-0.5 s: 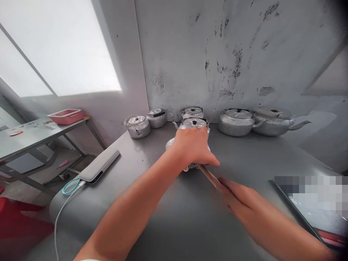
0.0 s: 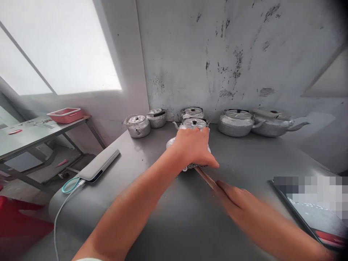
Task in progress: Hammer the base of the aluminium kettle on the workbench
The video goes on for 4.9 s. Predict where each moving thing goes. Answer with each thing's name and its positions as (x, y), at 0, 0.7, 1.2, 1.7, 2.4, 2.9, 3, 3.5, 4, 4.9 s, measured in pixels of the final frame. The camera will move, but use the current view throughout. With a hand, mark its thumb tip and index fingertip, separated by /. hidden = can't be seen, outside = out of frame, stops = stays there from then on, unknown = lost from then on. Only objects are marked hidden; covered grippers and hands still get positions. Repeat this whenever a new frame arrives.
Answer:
long wooden stick: (219, 191) (247, 216) (214, 218) (223, 217) (234, 215) (231, 215) (234, 215) (228, 215) (226, 218) (217, 219)
left hand: (216, 165)/(204, 142) (214, 166)/(204, 141) (214, 168)/(205, 141) (214, 167)/(205, 142) (211, 166)/(204, 144) (211, 165)/(202, 144) (210, 164)/(202, 144) (210, 164)/(202, 143) (212, 169)/(202, 143) (203, 174)/(198, 138)
right hand: (213, 188)/(217, 207) (211, 186)/(205, 185) (203, 212)/(195, 205) (203, 192)/(202, 200) (208, 184)/(200, 188) (208, 186)/(203, 194) (208, 187)/(203, 194) (205, 193)/(201, 198) (203, 195)/(200, 201) (198, 196)/(197, 203)

